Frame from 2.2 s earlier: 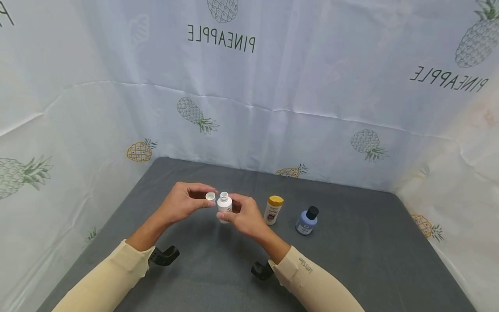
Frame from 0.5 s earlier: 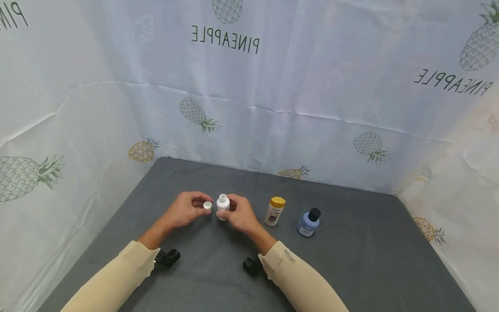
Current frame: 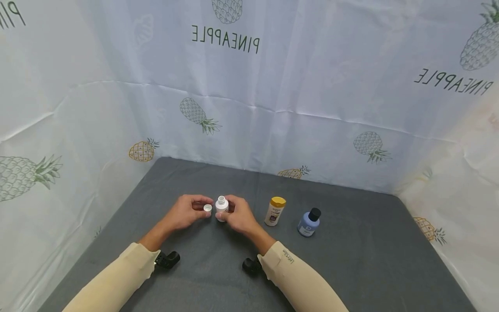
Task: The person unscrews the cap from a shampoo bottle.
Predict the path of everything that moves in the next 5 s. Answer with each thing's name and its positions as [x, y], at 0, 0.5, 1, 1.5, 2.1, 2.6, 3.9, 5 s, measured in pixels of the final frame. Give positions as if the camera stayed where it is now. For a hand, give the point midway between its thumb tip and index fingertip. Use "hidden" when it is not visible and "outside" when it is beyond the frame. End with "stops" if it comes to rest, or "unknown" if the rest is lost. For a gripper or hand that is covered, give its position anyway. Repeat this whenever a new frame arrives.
left hand: [210, 210] [209, 213] [208, 216] [207, 215] [211, 204] [219, 198] [263, 202] [278, 204]
right hand: [215, 211] [216, 213] [217, 213] [218, 210] [226, 203] [236, 205] [275, 203] [279, 206]

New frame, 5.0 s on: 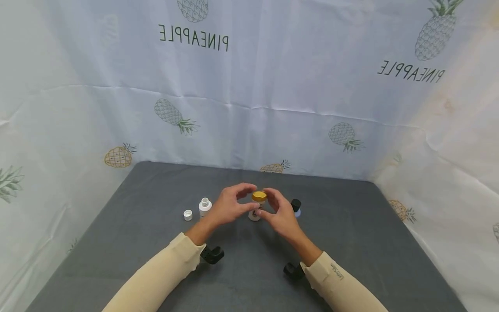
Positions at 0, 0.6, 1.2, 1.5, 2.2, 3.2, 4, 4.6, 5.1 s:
cream shampoo bottle: [256, 211] [255, 211] [255, 210] [255, 210] [256, 205] [257, 198] stops
yellow shampoo cap: [259, 196] [259, 196] [259, 195] [259, 195] [256, 190] [253, 182] stops
left hand: [258, 199] [262, 198] [264, 197] [264, 198] [262, 193] [258, 184] stops
right hand: [260, 201] [252, 205] [250, 210] [250, 211] [248, 207] [250, 201] [250, 200] [251, 197] [251, 196]

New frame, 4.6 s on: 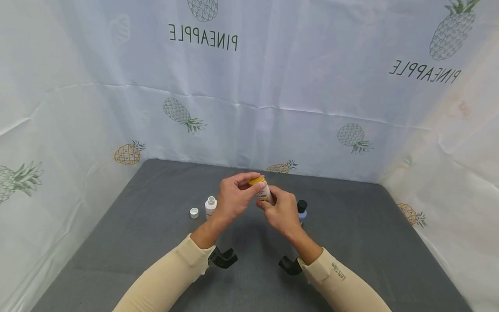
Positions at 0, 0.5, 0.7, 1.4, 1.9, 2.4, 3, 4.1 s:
yellow shampoo cap: [257, 180] [259, 182] [259, 184] [260, 187] [259, 185] [257, 186] [256, 193] [257, 195]
left hand: [262, 181] [264, 183] [265, 184] [266, 187] [264, 185] [264, 185] [259, 197] [261, 201]
right hand: [258, 197] [258, 196] [258, 197] [259, 199] [258, 196] [255, 197] [252, 206] [252, 208]

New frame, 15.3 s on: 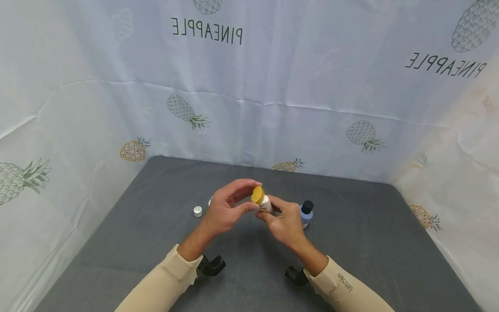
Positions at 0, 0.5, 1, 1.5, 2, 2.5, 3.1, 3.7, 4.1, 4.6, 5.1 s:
yellow shampoo cap: [258, 195] [257, 197] [256, 197] [254, 197] [255, 196] [256, 195] [255, 194] [256, 192] [255, 190] [254, 187] [250, 186]
left hand: [257, 197] [260, 200] [261, 200] [258, 200] [263, 198] [263, 198] [263, 195] [263, 194] [261, 192] [261, 189] [256, 187]

